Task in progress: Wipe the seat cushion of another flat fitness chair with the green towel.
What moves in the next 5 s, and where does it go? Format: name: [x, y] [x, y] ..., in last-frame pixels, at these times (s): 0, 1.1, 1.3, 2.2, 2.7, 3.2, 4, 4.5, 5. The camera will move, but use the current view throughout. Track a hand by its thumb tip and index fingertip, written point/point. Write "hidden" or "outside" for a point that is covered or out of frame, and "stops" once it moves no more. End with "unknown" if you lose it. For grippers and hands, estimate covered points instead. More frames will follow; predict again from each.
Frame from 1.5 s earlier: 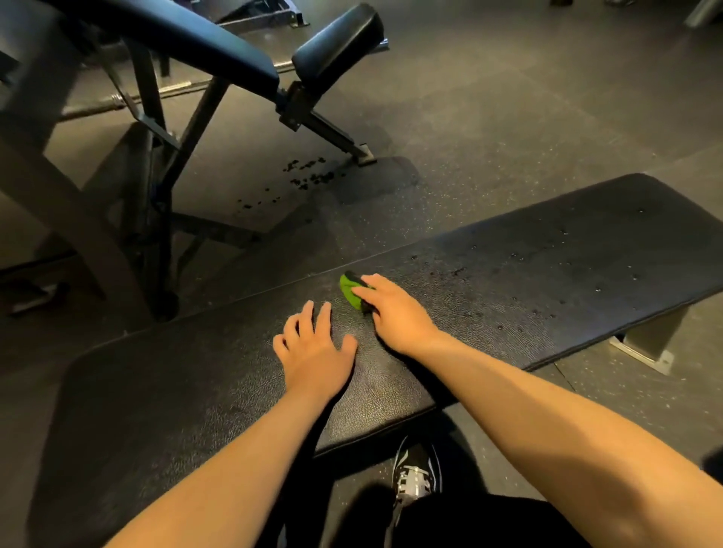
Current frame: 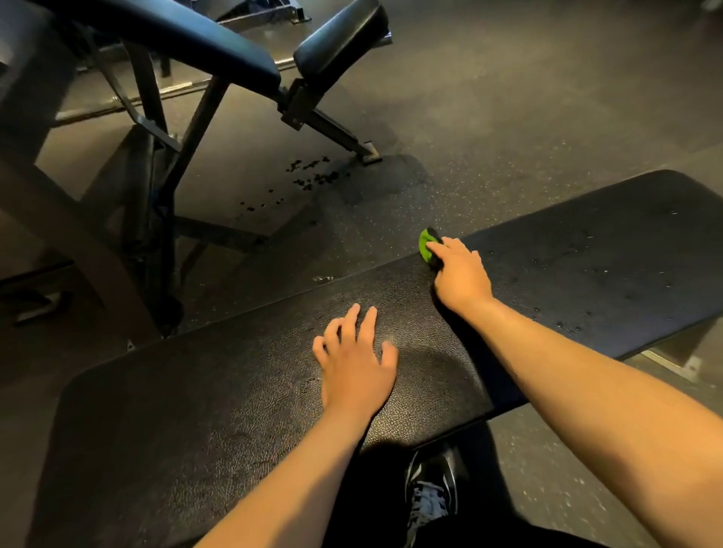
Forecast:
green and gray towel: [430, 247] [288, 364] [282, 414] [409, 376] [448, 391] [479, 390] [554, 404] [562, 396] [580, 388]
left hand: [386, 339]/[370, 305] [319, 443]/[307, 429] [311, 473]/[295, 459] [365, 465]/[345, 418] [427, 460]/[409, 404] [460, 413]/[459, 375] [505, 410]/[497, 370] stops
right hand: [446, 274]/[431, 244] [320, 391]/[285, 372] [326, 425]/[280, 408] [428, 414]/[411, 377] [472, 434]/[450, 382] [488, 439]/[472, 401] [540, 418]/[561, 409] [546, 415]/[560, 397] [574, 400]/[589, 384]

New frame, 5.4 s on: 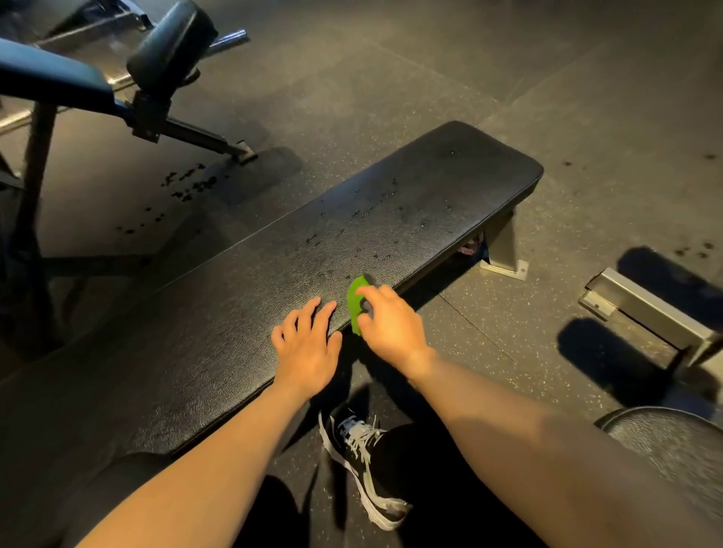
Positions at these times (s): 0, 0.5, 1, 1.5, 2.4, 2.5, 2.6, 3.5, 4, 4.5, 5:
green and gray towel: [358, 298] [335, 303] [347, 272] [367, 246] [310, 250] [310, 248] [320, 233] [269, 220] [302, 198] [321, 194] [333, 230]
left hand: [335, 329]/[329, 299] [332, 330]/[320, 297] [333, 329]/[312, 296] [335, 329]/[315, 295] [314, 291]/[297, 265] [314, 291]/[298, 266] [314, 287]/[301, 265] [295, 264]/[278, 246] [294, 263]/[274, 247] [300, 268]/[292, 247] [295, 284]/[300, 270]
right hand: [365, 314]/[358, 296] [343, 322]/[332, 300] [355, 299]/[343, 275] [377, 275]/[367, 244] [334, 265]/[312, 247] [332, 261]/[310, 244] [342, 248]/[322, 227] [291, 231]/[272, 226] [315, 213]/[305, 203] [336, 213]/[325, 199] [353, 247]/[335, 225]

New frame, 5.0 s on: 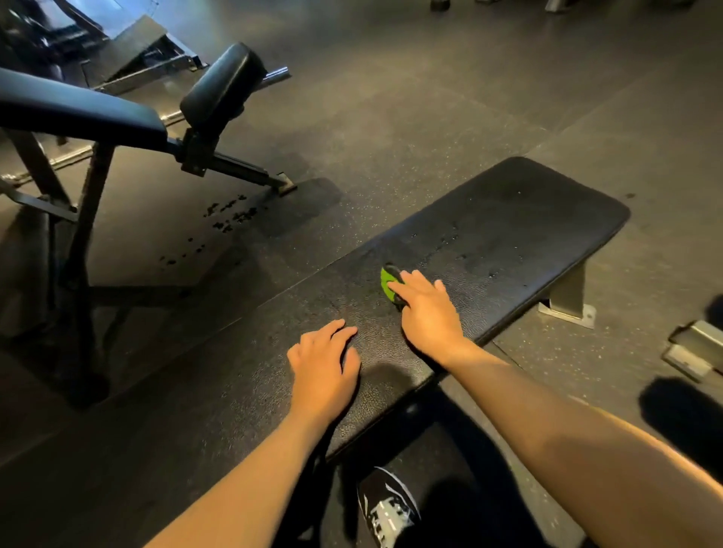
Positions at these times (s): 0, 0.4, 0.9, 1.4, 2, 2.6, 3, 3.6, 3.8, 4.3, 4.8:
green and gray towel: [391, 282] [380, 343] [496, 303] [428, 344] [498, 323] [510, 318] [551, 284] [538, 298] [563, 277] [520, 312] [548, 285]
left hand: [350, 345]/[355, 327] [384, 391]/[368, 356] [418, 391]/[406, 349] [420, 393]/[409, 353] [469, 352]/[461, 315] [477, 339]/[471, 314] [490, 320]/[494, 323] [485, 321]/[488, 327] [485, 322]/[487, 324] [493, 322]/[488, 304] [493, 325]/[486, 296]
right hand: [414, 303]/[393, 277] [406, 371]/[379, 340] [514, 336]/[493, 300] [452, 370]/[427, 344] [486, 350]/[490, 321] [505, 336]/[505, 312] [555, 298]/[550, 275] [537, 317]/[532, 291] [566, 297]/[560, 269] [519, 339]/[512, 314] [541, 304]/[536, 288]

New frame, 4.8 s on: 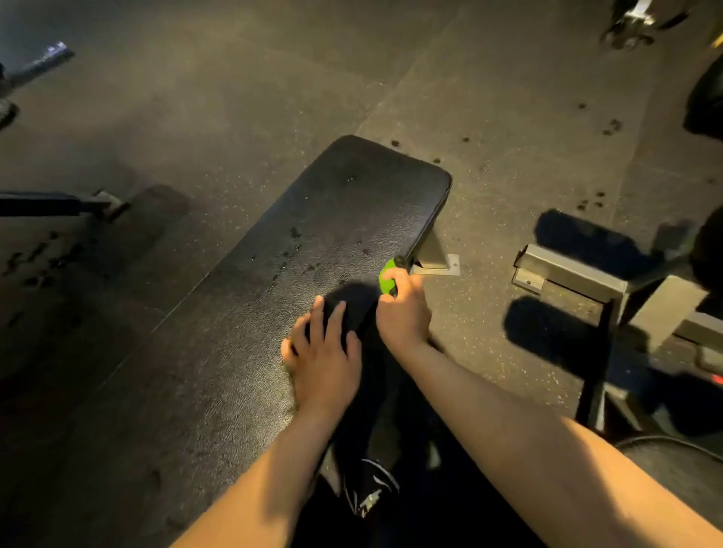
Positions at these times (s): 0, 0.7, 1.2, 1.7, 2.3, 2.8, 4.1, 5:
green and gray towel: [391, 276] [338, 296] [375, 235] [369, 241] [320, 259] [279, 275] [253, 263] [228, 238]
left hand: [350, 335]/[338, 305] [347, 341]/[320, 301] [350, 329]/[316, 300] [350, 328]/[315, 298] [304, 317]/[271, 294] [305, 321]/[266, 297] [299, 318]/[262, 301] [232, 297]/[196, 283]
right hand: [389, 297]/[382, 282] [346, 315]/[331, 301] [377, 259]/[368, 242] [388, 255]/[374, 249] [351, 268]/[327, 251] [302, 297]/[278, 283] [279, 275]/[256, 263] [256, 254]/[238, 246]

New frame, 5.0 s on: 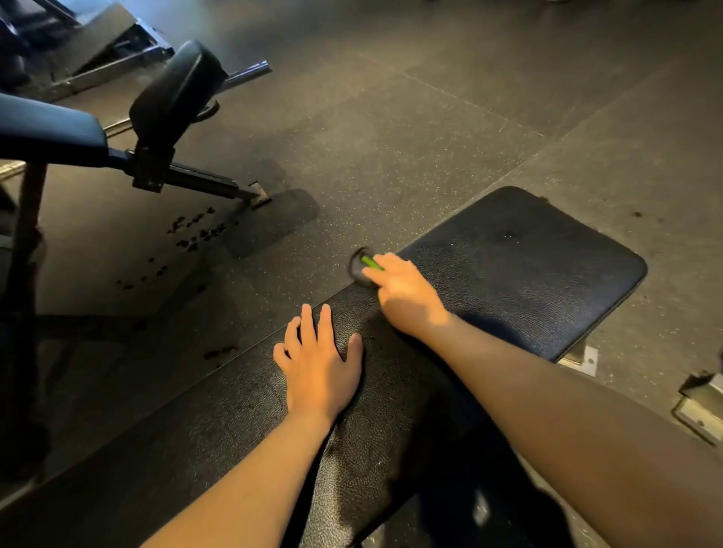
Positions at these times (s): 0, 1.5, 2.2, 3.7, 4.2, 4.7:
green and gray towel: [365, 267] [477, 325] [553, 321] [635, 277] [609, 299] [643, 257]
left hand: [353, 332]/[322, 304] [462, 460]/[436, 404] [480, 438]/[452, 395] [573, 340]/[555, 307] [579, 340]/[557, 308] [573, 337]/[557, 307]
right hand: [387, 292]/[370, 278] [500, 363]/[478, 323] [562, 359]/[548, 330] [642, 304]/[641, 272] [619, 330]/[598, 299] [645, 287]/[633, 262]

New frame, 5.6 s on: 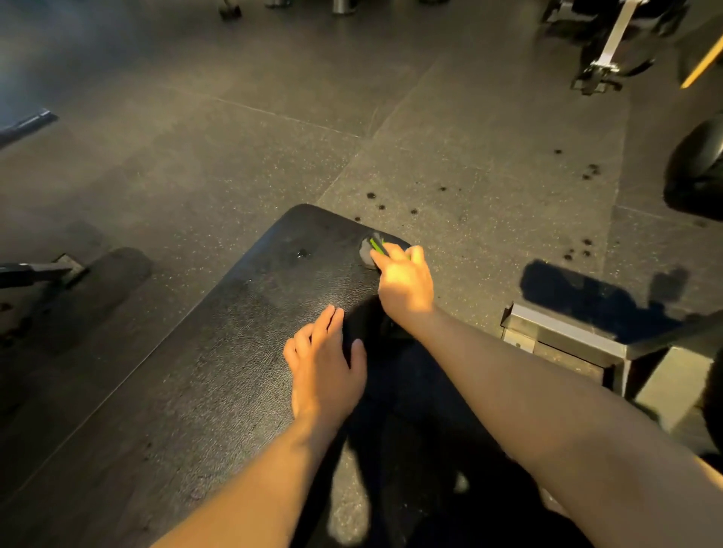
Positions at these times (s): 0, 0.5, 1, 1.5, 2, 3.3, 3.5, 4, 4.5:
green and gray towel: [374, 251] [312, 285] [341, 245] [332, 250] [309, 269] [343, 224] [309, 280] [338, 294] [304, 318]
left hand: [356, 344]/[336, 316] [335, 340]/[312, 306] [325, 337]/[295, 309] [326, 336]/[295, 307] [328, 337]/[287, 306] [298, 327]/[269, 306] [286, 338]/[268, 310] [299, 382]/[275, 350] [304, 372]/[274, 345]
right hand: [389, 271]/[374, 256] [329, 305]/[312, 288] [348, 279]/[337, 249] [353, 276]/[336, 251] [329, 302]/[305, 272] [361, 259]/[348, 249] [330, 313]/[316, 305] [365, 324]/[348, 310] [339, 338]/[315, 327]

